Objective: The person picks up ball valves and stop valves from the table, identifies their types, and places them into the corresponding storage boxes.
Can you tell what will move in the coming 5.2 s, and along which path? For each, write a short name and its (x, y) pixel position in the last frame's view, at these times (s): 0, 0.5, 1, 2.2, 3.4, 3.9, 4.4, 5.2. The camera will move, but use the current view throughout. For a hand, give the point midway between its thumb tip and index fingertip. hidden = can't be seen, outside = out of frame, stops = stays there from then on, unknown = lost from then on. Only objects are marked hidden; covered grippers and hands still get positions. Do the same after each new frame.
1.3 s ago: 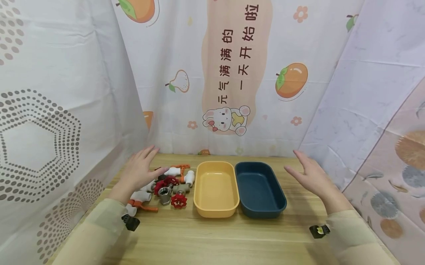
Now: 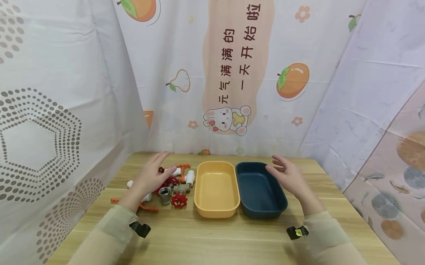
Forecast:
left hand: (170, 161) (174, 164) (177, 168) (183, 176) (191, 182) (196, 184) (191, 180) (166, 167)
right hand: (270, 162) (258, 167) (249, 171) (237, 181) (235, 190) stops

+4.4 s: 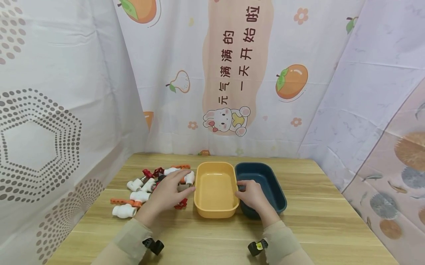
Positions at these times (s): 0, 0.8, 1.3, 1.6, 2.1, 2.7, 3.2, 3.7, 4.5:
left hand: (191, 180) (166, 167) (155, 170) (151, 172) (146, 178) (139, 178) (134, 179) (136, 182) (136, 183)

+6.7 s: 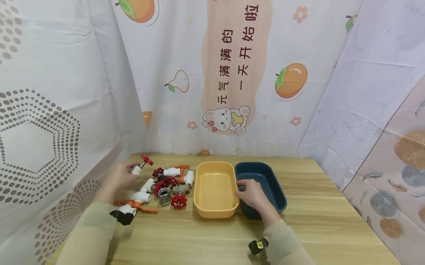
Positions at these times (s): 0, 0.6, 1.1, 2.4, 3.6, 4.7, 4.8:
white plastic stop valve with red handwheel: (139, 167) (152, 159) (168, 157) (191, 158) (210, 166) (212, 180) (211, 179)
left hand: (136, 170) (148, 163) (165, 161) (188, 163) (208, 171) (212, 173) (211, 172)

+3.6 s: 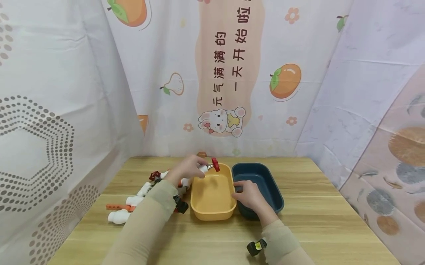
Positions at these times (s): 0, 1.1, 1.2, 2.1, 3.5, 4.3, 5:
white plastic stop valve with red handwheel: (207, 168) (209, 181) (208, 181) stops
left hand: (204, 173) (208, 175) (208, 174) (206, 170) (188, 165) (177, 172) (171, 184)

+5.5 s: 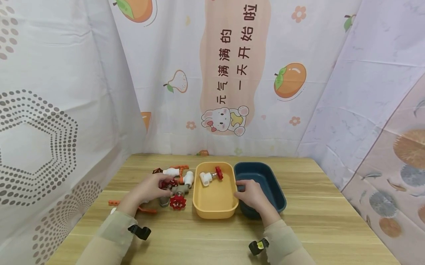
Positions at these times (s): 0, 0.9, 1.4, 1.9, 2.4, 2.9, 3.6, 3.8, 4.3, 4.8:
metal stop valve with red handwheel: (165, 193) (165, 192) (165, 192) (165, 192) (164, 191) (164, 190) (165, 188) (165, 187) (167, 178) (169, 175)
left hand: (170, 188) (164, 197) (162, 198) (162, 198) (161, 197) (161, 196) (161, 195) (162, 193) (163, 183) (165, 180)

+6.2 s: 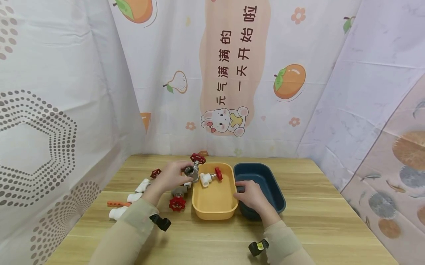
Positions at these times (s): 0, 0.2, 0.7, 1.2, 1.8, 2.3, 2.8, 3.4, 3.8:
metal stop valve with red handwheel: (193, 169) (198, 170) (206, 174) (214, 179) (218, 180) (220, 182) (218, 187) stops
left hand: (192, 175) (196, 176) (204, 179) (212, 184) (217, 185) (219, 187) (215, 186) (216, 185) (214, 181)

